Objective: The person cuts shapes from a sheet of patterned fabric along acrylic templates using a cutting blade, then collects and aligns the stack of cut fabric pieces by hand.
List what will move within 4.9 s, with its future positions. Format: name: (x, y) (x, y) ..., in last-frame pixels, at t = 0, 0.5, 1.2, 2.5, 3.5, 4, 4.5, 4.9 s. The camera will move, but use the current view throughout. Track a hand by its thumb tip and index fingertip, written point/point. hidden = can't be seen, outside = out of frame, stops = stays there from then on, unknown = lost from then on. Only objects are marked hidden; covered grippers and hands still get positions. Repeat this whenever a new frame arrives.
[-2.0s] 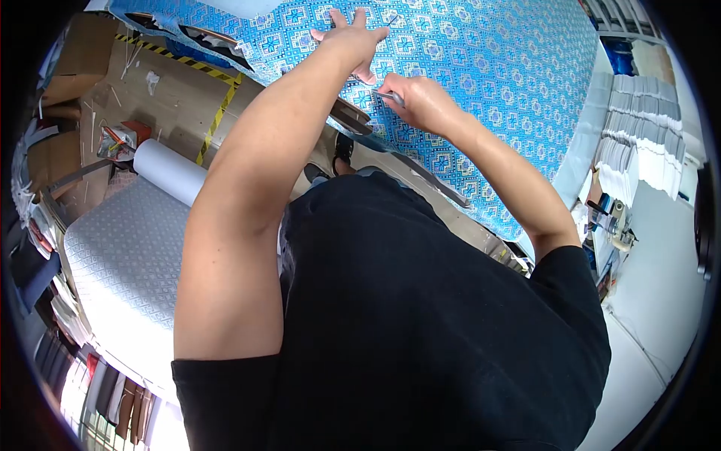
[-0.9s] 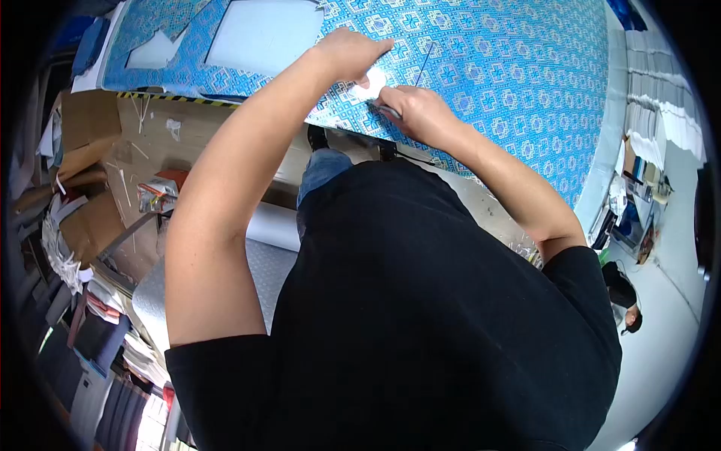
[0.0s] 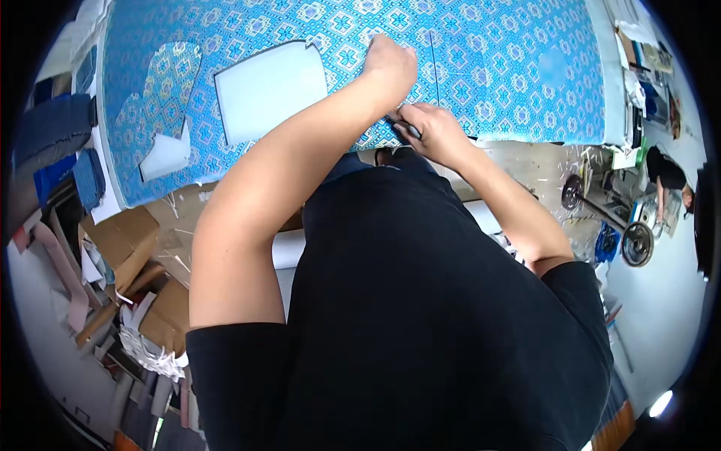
grey-handled cutting blade: (406, 126) (392, 129) (387, 103) (485, 85) (546, 102) (577, 110) stops
clear acrylic template: (435, 68) (435, 68) (435, 68) (494, 60) (546, 81) (548, 91) stops
blue patterned fabric cutout: (435, 68) (435, 68) (435, 68) (409, 57) (337, 15) (301, 4) stops
left hand: (389, 92)/(397, 59) (393, 101)/(408, 51) (391, 73)/(399, 54) (382, 51)/(391, 37) (436, 52)/(415, 16) (525, 118)/(519, 87) (527, 118)/(524, 93) (526, 117)/(528, 93)
right hand: (400, 130)/(399, 119) (389, 132)/(397, 127) (381, 102)/(392, 100) (474, 85)/(487, 70) (537, 103)/(543, 90) (564, 120)/(573, 107) (563, 125)/(573, 106) (564, 126)/(576, 101)

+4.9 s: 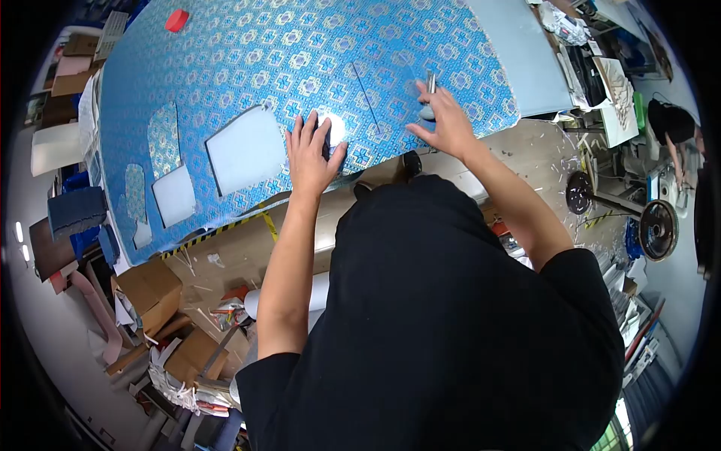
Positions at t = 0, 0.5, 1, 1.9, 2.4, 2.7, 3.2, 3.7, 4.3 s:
grey-handled cutting blade: (429, 99) (495, 83) (481, 91) (423, 97) stops
right hand: (411, 126)/(418, 86) (477, 90)/(490, 69) (464, 103)/(475, 84) (408, 124)/(409, 84) (410, 126)/(417, 102) (411, 129)/(419, 103) unknown

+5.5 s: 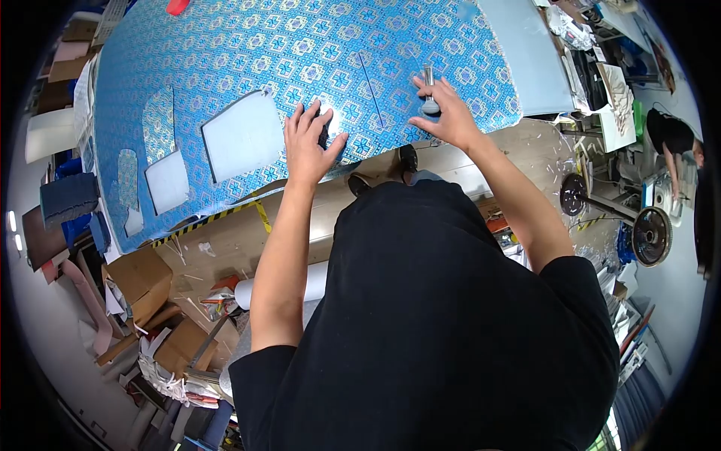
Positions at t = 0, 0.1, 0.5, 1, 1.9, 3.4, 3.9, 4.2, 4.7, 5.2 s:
grey-handled cutting blade: (429, 94) (429, 94) (430, 94) (475, 103) (441, 118) (443, 110) (438, 110) (443, 109) (451, 111) (444, 119)
right hand: (413, 120)/(421, 96) (414, 120)/(421, 95) (414, 119)/(422, 95) (459, 97)/(463, 94) (435, 122)/(437, 111) (440, 114)/(440, 106) (437, 113)/(436, 103) (437, 113)/(437, 105) (438, 118)/(437, 108) (437, 116)/(443, 111)

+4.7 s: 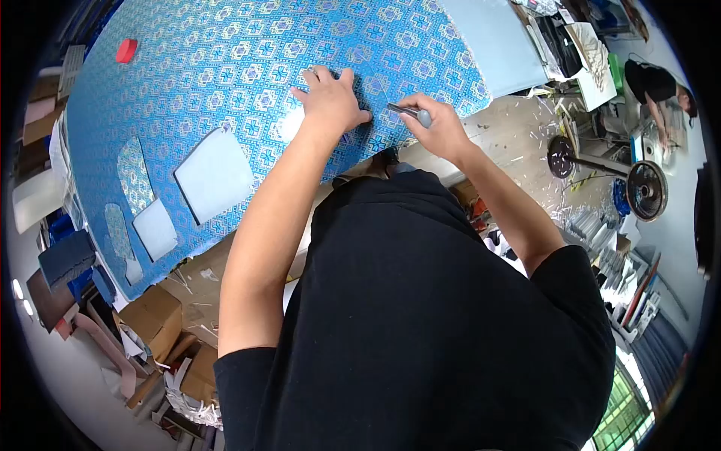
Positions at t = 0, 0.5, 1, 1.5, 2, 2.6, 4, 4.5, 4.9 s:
grey-handled cutting blade: (412, 113) (407, 123) (403, 118) (403, 103) (370, 45) (374, 41) (371, 46) (360, 53) (358, 53)
left hand: (362, 118)/(343, 73) (378, 106)/(349, 58) (377, 105)/(350, 58) (376, 105)/(350, 58) (376, 106)/(349, 57) (374, 110)/(359, 63) (375, 110)/(361, 61) (374, 107)/(354, 62) (374, 105)/(353, 60)
right hand: (400, 124)/(397, 113) (398, 121)/(404, 114) (394, 118)/(402, 113) (394, 103)/(400, 97) (365, 53)/(365, 44) (371, 51)/(363, 45) (361, 52)/(361, 45) (350, 57)/(357, 49) (349, 54)/(356, 47)

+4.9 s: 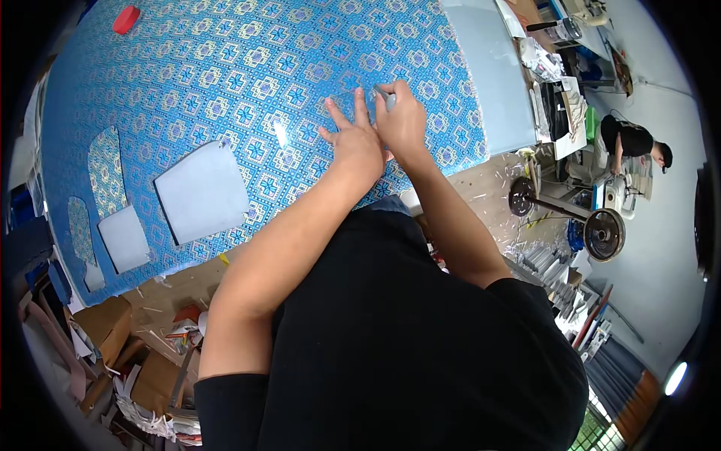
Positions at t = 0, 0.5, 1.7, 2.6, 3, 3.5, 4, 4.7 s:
grey-handled cutting blade: (386, 97) (393, 85) (274, 112) (415, 162) (413, 166) (406, 170) (383, 179) (344, 191)
left hand: (387, 151)/(376, 101) (386, 156)/(383, 106) (386, 156)/(383, 107) (370, 166)/(348, 113) (366, 171)/(348, 114) (363, 170)/(346, 113) (353, 171)/(324, 126) (294, 188)/(292, 130)
right hand: (377, 96)/(385, 90) (389, 92)/(383, 83) (278, 119)/(268, 116) (414, 169)/(406, 170) (412, 172)/(406, 171) (406, 175)/(399, 172) (383, 184)/(374, 178) (339, 193)/(332, 189)

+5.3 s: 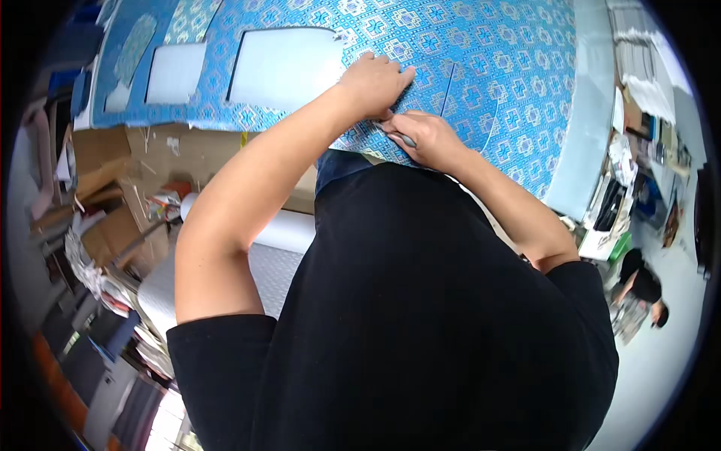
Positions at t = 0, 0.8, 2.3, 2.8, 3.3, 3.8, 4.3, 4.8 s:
grey-handled cutting blade: (397, 135) (380, 138) (397, 71) (461, 164) (464, 188) (459, 201) (448, 206) (455, 219)
blue patterned fabric cutout: (447, 92) (447, 92) (447, 92) (447, 92) (447, 92) (447, 92) (446, 104) (451, 62)
left hand: (383, 110)/(414, 70) (403, 100)/(414, 91) (416, 68)/(427, 56) (415, 127)/(455, 100) (419, 83)/(433, 66) (422, 99)/(433, 64) (430, 96)/(434, 65) (408, 33)/(414, 19)
right hand: (392, 138)/(389, 131) (375, 136)/(382, 134) (389, 66)/(400, 64) (456, 152)/(472, 154) (459, 178)/(474, 178) (454, 191)/(469, 191) (443, 195)/(459, 194) (451, 210)/(466, 211)

